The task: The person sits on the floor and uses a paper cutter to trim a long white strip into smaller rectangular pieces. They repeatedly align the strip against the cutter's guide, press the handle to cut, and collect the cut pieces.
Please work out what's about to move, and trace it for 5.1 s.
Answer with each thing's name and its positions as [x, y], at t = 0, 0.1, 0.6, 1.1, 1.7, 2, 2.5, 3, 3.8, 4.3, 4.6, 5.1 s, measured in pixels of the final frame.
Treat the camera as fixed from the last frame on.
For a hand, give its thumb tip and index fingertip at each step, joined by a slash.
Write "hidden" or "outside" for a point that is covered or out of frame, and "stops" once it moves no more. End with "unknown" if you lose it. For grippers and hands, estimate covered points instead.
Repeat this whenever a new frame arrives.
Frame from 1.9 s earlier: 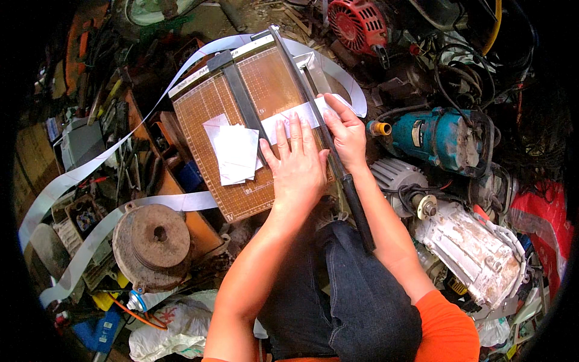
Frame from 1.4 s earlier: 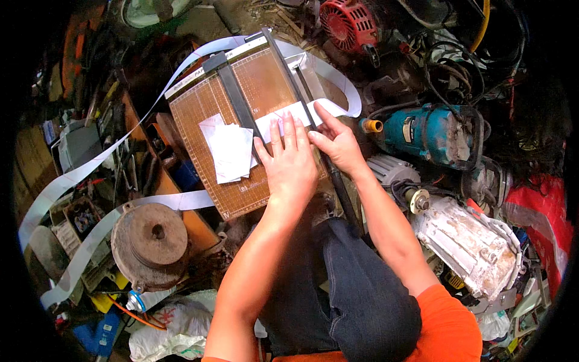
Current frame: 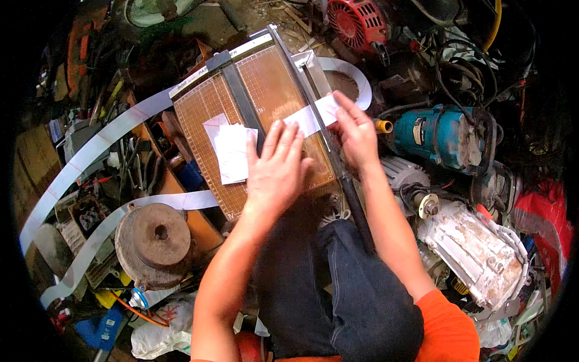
long white paper strip: [324, 110] [327, 108] [322, 106] [319, 109] [370, 152] [359, 115] [338, 106] [336, 104] [325, 107] [323, 110] [330, 108] [379, 140]
small white paper piece: hidden hidden hidden hidden [289, 121] [310, 165] [237, 146] [231, 156] stops
left hand: [306, 161]/[299, 133] [300, 162]/[291, 134] [324, 158]/[307, 121] [318, 150]/[302, 121] [314, 151]/[302, 121] [318, 188]/[325, 164] [240, 151]/[223, 134] [318, 157]/[312, 130] [323, 155]/[311, 123] [316, 150]/[306, 124] [316, 148]/[307, 123] [321, 160]/[312, 130]
right hand: [337, 114]/[331, 99] [342, 109]/[337, 93] [328, 113]/[329, 96] [327, 130]/[325, 99] [352, 177]/[347, 153] [358, 138]/[348, 119] [335, 126]/[318, 113] [333, 120]/[323, 104] [331, 116]/[333, 103] [328, 134]/[330, 103] [323, 137]/[328, 109] [366, 181]/[362, 149]

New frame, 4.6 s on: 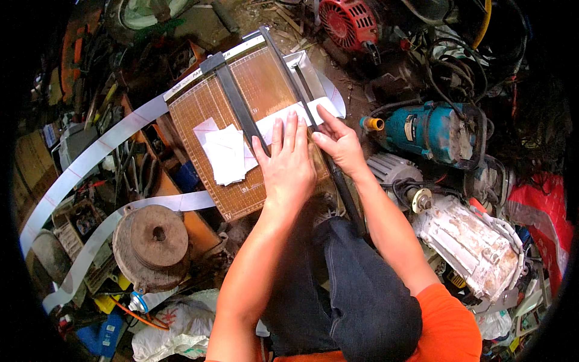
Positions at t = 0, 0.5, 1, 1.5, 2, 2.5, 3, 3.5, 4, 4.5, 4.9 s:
long white paper strip: [321, 107] [370, 137] [327, 109] [314, 104] [311, 107] [309, 109] [324, 107] [365, 134] [326, 107] stops
small white paper piece: hidden [282, 125] [228, 151] [226, 157] [226, 157] [226, 157] [226, 157] [226, 157] hidden hidden hidden
small white paper piece: hidden hidden hidden hidden hidden hidden hidden [286, 125] [234, 154] [233, 162] [233, 162]
left hand: [308, 147]/[299, 122] [313, 159]/[304, 129] [238, 152]/[221, 138] [295, 161]/[287, 134] [316, 154]/[298, 121] [314, 150]/[295, 121] [307, 148]/[295, 121] [318, 162]/[303, 131] [232, 150]/[212, 134] [82, 174]/[68, 163] [60, 201]/[56, 202]
right hand: [314, 136]/[319, 108] [358, 177]/[353, 146] [339, 125]/[315, 115] [324, 104]/[320, 89] [314, 113]/[314, 99] [314, 112]/[314, 96] [315, 136]/[319, 106] [361, 172]/[353, 145] [332, 129]/[316, 122] stops

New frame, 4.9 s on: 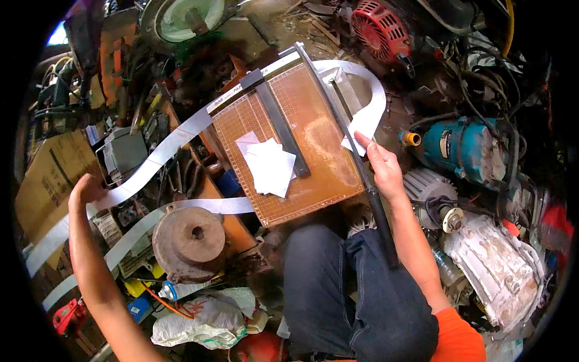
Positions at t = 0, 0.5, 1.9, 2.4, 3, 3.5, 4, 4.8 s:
long white paper strip: [366, 119] [365, 120] [357, 124] [356, 123] [354, 124] [353, 124] [387, 135] [376, 121]
small white paper piece: hidden hidden hidden hidden hidden hidden [322, 137] [274, 163]
left hand: [104, 191]/[99, 191] [217, 27]/[204, 21] [355, 171]/[339, 139] [348, 164]/[333, 138] [351, 165]/[335, 136] [345, 164]/[332, 138] [343, 165]/[334, 137] [280, 168]/[255, 152]
right hand: [369, 144]/[356, 135] [374, 144]/[354, 135] [368, 126]/[368, 109] [350, 158]/[353, 120] [360, 135]/[358, 119] [362, 152]/[358, 120] [372, 169]/[376, 139] [369, 143]/[359, 126]

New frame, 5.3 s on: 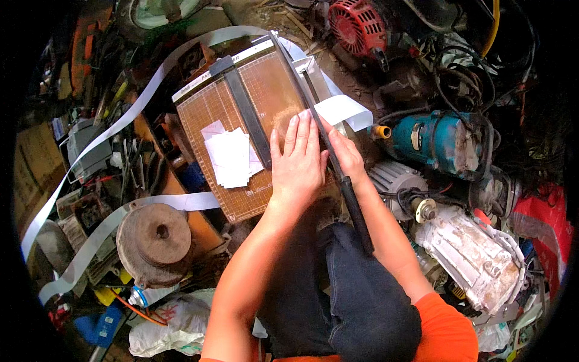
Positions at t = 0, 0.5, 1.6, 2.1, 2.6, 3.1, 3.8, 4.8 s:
long white paper strip: [337, 109] [328, 115] [339, 118] [369, 122] [348, 110] [325, 113] [337, 106] [363, 125]
small white paper piece: hidden hidden hidden [311, 157] [237, 147] [233, 159] stops
left hand: [321, 152]/[313, 125] [324, 159]/[311, 126] [316, 154]/[306, 127] [323, 184]/[327, 160] [254, 149]/[240, 127] [310, 166]/[299, 133] [322, 158]/[303, 127] [324, 191]/[326, 168]
right hand: [333, 130]/[316, 115] [335, 113]/[334, 96] [327, 147]/[332, 115] [363, 147]/[355, 126] [337, 130]/[318, 117] [334, 117]/[330, 100] [328, 118]/[326, 99] [361, 151]/[351, 128]

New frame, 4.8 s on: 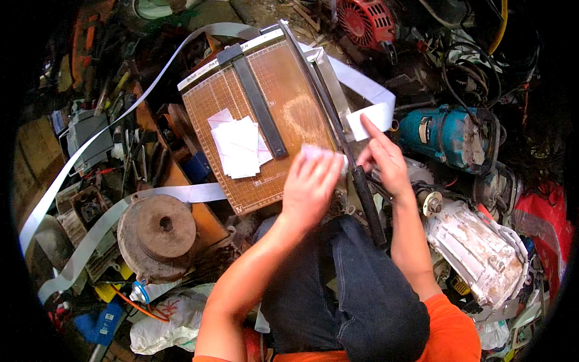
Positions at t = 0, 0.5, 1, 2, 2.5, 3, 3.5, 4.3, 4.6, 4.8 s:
long white paper strip: [373, 118] [351, 104] [338, 100] [342, 100] [367, 130] [349, 92] [338, 101] stops
small white paper piece: [323, 157] [240, 146] [240, 146] [240, 146] [240, 146] hidden hidden hidden hidden hidden
small white paper piece: hidden hidden hidden hidden [302, 116] [245, 138] [240, 148] stops
left hand: [333, 183]/[336, 160] [280, 140]/[277, 120] [330, 157]/[320, 120] unknown
right hand: [371, 143]/[361, 121] [345, 123]/[328, 110] [341, 109]/[340, 95] [333, 136]/[336, 103] [372, 178]/[362, 151] [364, 121]/[341, 111] [348, 99]/[341, 81] [338, 109]/[338, 94] [348, 119]/[346, 95] [340, 137]/[341, 100]

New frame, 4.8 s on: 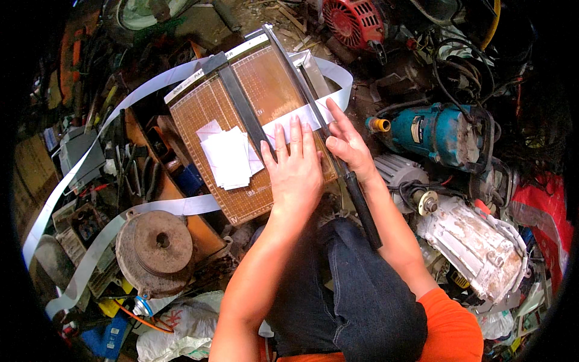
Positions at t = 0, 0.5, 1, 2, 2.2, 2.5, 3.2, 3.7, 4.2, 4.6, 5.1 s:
long white paper strip: [326, 105] [353, 121] [348, 103] [326, 104] [325, 102] [324, 101] [322, 102] [330, 104] [338, 127] [340, 108] [350, 97]
small white paper piece: hidden [290, 122] [313, 175] [229, 160] [229, 160] [229, 160] [229, 160] [229, 160] [229, 160] [229, 160] hidden
small white paper piece: hidden hidden hidden hidden hidden hidden hidden hidden [290, 121] [304, 144] [247, 165]
left hand: [317, 153]/[303, 126] [314, 152]/[303, 124] [313, 191]/[322, 178] [322, 161]/[308, 127] [325, 158]/[306, 125] [323, 157]/[301, 127] [317, 153]/[302, 127] [315, 151]/[303, 125] [316, 152]/[303, 126] [321, 183]/[315, 149] [224, 148]/[197, 118]
right hand: [328, 142]/[328, 104] [348, 156]/[349, 129] [347, 135]/[338, 113] [329, 114]/[332, 100] [325, 115]/[327, 102] [320, 117]/[321, 105] [329, 140]/[326, 100] [326, 140]/[332, 107] [348, 174]/[344, 142] [355, 135]/[348, 124] [358, 110]/[361, 110]

